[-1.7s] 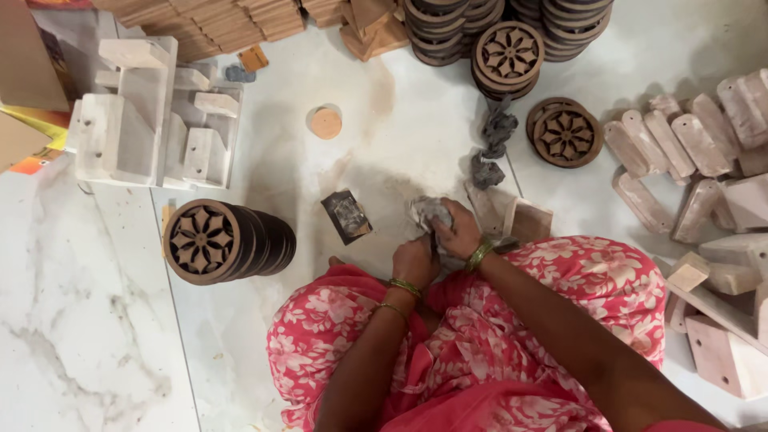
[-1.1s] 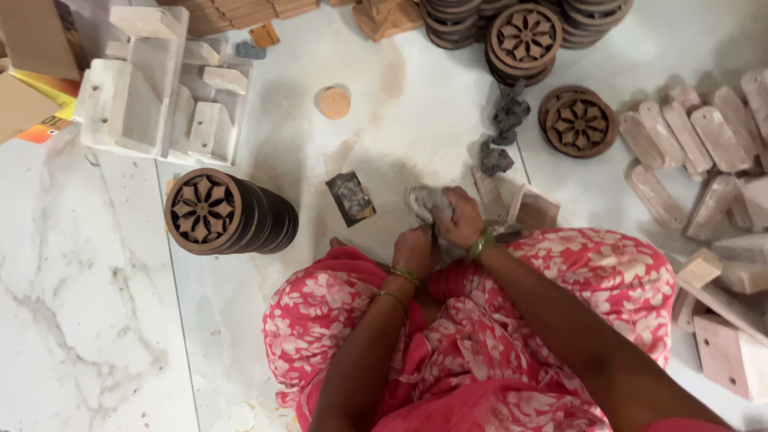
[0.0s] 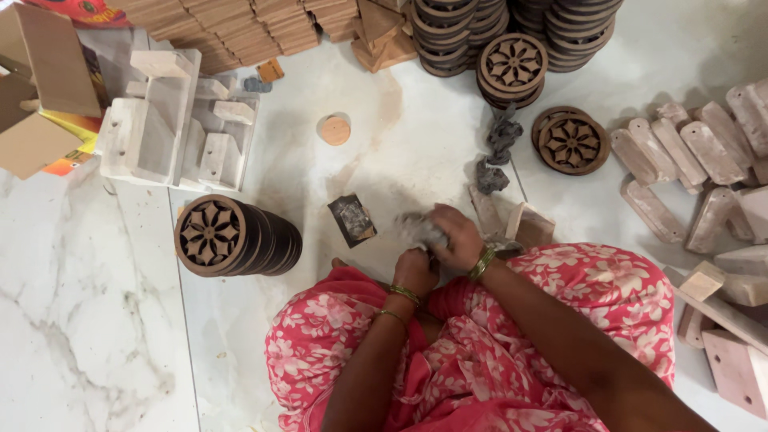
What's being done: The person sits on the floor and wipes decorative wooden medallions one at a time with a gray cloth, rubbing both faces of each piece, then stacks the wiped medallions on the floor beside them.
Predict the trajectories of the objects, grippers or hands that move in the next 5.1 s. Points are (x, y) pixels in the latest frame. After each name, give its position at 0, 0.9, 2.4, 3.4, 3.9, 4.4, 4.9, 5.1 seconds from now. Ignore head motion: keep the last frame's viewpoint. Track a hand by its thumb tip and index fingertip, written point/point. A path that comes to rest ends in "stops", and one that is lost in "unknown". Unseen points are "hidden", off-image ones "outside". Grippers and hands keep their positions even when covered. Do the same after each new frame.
gray cloth: (420, 230) (442, 204) (448, 203) (425, 222) (462, 204) (480, 185) (409, 223) (440, 194)
carved round wooden medallion: (430, 253) (437, 244) (438, 242) (427, 249) (440, 232) (434, 207) (417, 199) (418, 223)
left hand: (438, 260)/(432, 259) (437, 261)/(438, 244) (437, 258)/(437, 242) (436, 261)/(429, 255) (437, 249)/(433, 237) (433, 218)/(435, 198) (386, 210)/(419, 196) (388, 224)/(410, 187)
right hand: (430, 230)/(429, 211) (442, 203)/(454, 191) (446, 200)/(451, 194) (428, 219)/(432, 200) (469, 185)/(475, 177) (474, 184)/(482, 166) (414, 237)/(403, 216) (443, 200)/(442, 187)

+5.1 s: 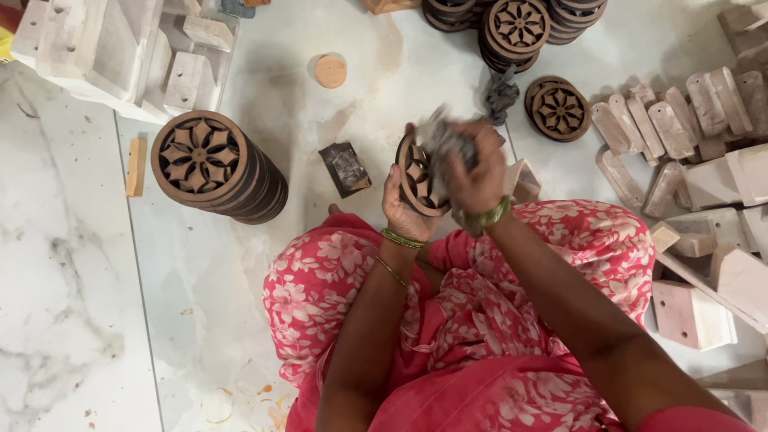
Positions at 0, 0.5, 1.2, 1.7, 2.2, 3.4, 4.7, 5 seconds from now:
gray cloth: (446, 144) (416, 196) (426, 196) (485, 149) (450, 137) (425, 161) (433, 191) (474, 132)
carved round wooden medallion: (420, 174) (408, 165) (409, 169) (434, 157) (416, 174) (420, 202) (401, 173) (425, 180)
left hand: (392, 173)/(413, 137) (378, 165)/(397, 127) (372, 158)/(396, 123) (384, 162)/(380, 141) (373, 171)/(405, 137) (398, 181)/(431, 169) (367, 167)/(387, 128) (398, 166)/(420, 131)
right hand: (448, 151)/(450, 137) (414, 201)/(412, 184) (435, 205)/(428, 210) (466, 162)/(478, 135) (433, 162)/(449, 135) (444, 172)/(433, 152) (455, 205)/(436, 197) (470, 171)/(468, 149)

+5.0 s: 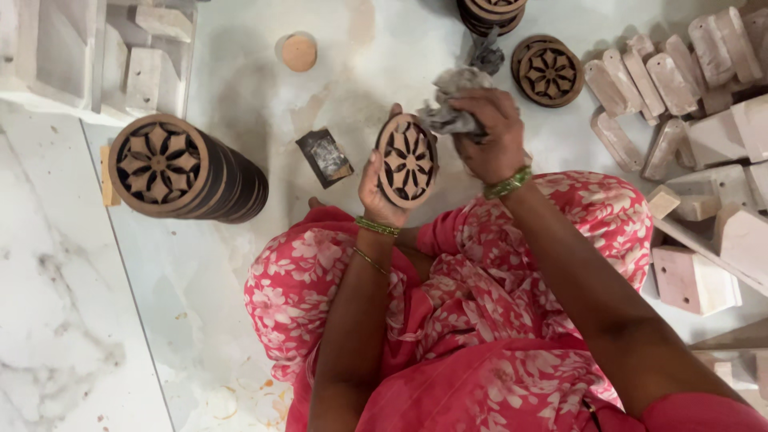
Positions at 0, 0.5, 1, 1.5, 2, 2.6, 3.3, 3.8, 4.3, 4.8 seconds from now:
gray cloth: (456, 102) (432, 148) (432, 169) (449, 158) (478, 147) (386, 180) (394, 176) (402, 167) (413, 159) (419, 176)
carved round wooden medallion: (407, 160) (397, 156) (389, 154) (362, 167) (363, 169) hidden hidden (403, 201) (407, 193) (407, 197)
small open wooden box: (512, 154) (512, 154) (512, 154) (512, 154) (559, 127) (570, 128) stops
flat rounded wooden strip: (466, 141) (466, 141) (466, 141) (463, 138) (461, 135) (482, 140) stops
left hand: (375, 148)/(398, 107) (362, 144)/(380, 105) (344, 143)/(369, 109) (314, 164)/(335, 142) (352, 171)/(350, 159) (406, 191)/(410, 170) (413, 209)/(410, 195) (413, 206)/(405, 193) (414, 203)/(409, 182) (411, 205)/(412, 184)
right hand: (456, 144)/(450, 121) (431, 158)/(427, 141) (438, 183)/(426, 187) (459, 157)/(452, 138) (469, 149)/(472, 128) (404, 174)/(401, 153) (395, 161)/(403, 152) (399, 151)/(405, 149) (402, 144)/(408, 153) (398, 151)/(401, 157)

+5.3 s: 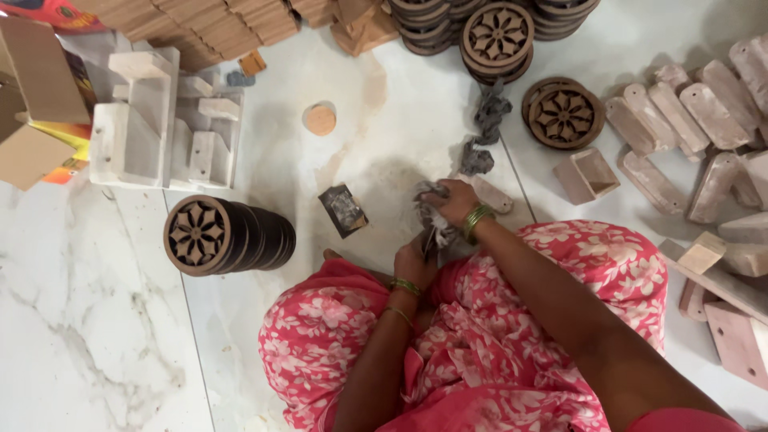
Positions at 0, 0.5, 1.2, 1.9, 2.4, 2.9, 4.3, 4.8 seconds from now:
gray cloth: (434, 214) (419, 211) (425, 212) (451, 214) (449, 210) (449, 212) (546, 94) (542, 102)
carved round wooden medallion: (428, 240) (425, 243) (425, 241) (382, 214) (198, 219) (199, 219) (197, 235) (197, 235)
left hand: (434, 245)/(432, 229) (434, 253)/(431, 234) (437, 249)/(429, 229) (386, 234)/(384, 200) (214, 236)/(198, 195) (255, 227)/(190, 190) (418, 278)/(409, 223) (420, 282)/(411, 224)
right hand: (421, 202)/(434, 199) (422, 204)/(426, 190) (425, 193)/(434, 184) (434, 193)/(447, 184) (436, 189)/(449, 182) (434, 191)/(451, 178) (522, 129)/(559, 77) (532, 140)/(564, 74)

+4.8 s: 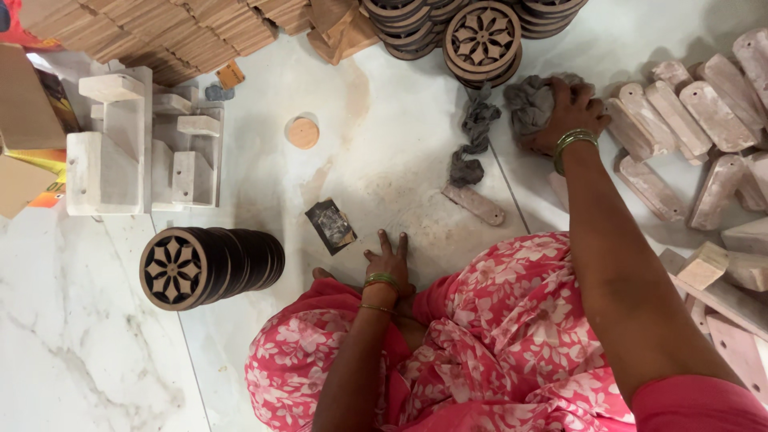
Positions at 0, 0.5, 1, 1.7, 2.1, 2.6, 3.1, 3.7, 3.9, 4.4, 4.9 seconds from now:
gray cloth: (532, 103) (444, 129) (411, 193) (409, 213) (423, 202) (434, 208) (429, 207) (422, 202) (415, 198) (447, 197) (451, 175)
carved round wooden medallion: (552, 120) (454, 142) (411, 231) (413, 235) (416, 227) (417, 220) (415, 221) (416, 225) (417, 222) (414, 217) (381, 203)
left hand: (413, 292)/(403, 232) (428, 266)/(409, 220) (399, 224)/(401, 205) (419, 240)/(417, 225) (419, 237)/(418, 220) (419, 232)/(416, 216) (415, 233)/(413, 218) (418, 235)/(417, 224) (417, 236)/(416, 223) (417, 228)/(413, 211) (384, 210)/(377, 196)
right hand: (523, 143)/(553, 73) (448, 182)/(464, 98) (415, 201)/(418, 162) (432, 215)/(417, 186) (436, 210)/(424, 183) (435, 199)/(430, 177) (434, 203)/(425, 184) (432, 206)/(421, 190) (429, 204)/(419, 187) (452, 171)/(447, 170) (469, 161)/(459, 150)

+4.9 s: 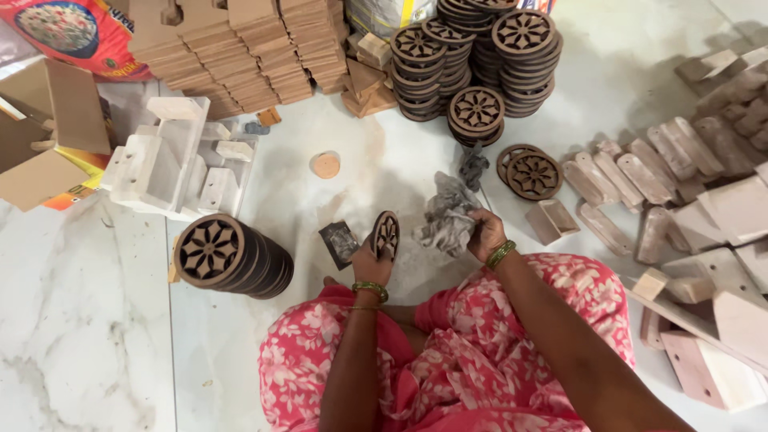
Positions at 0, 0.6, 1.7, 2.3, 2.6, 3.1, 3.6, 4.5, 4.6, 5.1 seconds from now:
gray cloth: (448, 217) (447, 226) (420, 234) (423, 276) (431, 265) (434, 267) (430, 264) (414, 287) (419, 277) (419, 282)
carved round wooden medallion: (385, 236) (395, 235) (418, 268) (420, 277) (421, 281) (421, 279) (418, 279) hidden hidden hidden
left hand: (386, 245)/(380, 232) (398, 239)/(392, 229) (427, 270)/(426, 257) (427, 296)/(422, 285) (426, 291)/(425, 271) (424, 287)/(427, 266) (425, 285)/(423, 275) (429, 294)/(423, 284) stops
right hand: (464, 205)/(455, 198) (447, 225)/(463, 198) (438, 259)/(427, 223) (414, 254)/(423, 250) (419, 245)/(429, 247) (418, 234)/(426, 245) (415, 238)/(426, 241) (409, 259)/(419, 251) (413, 247)/(424, 248) (415, 247)/(423, 241)

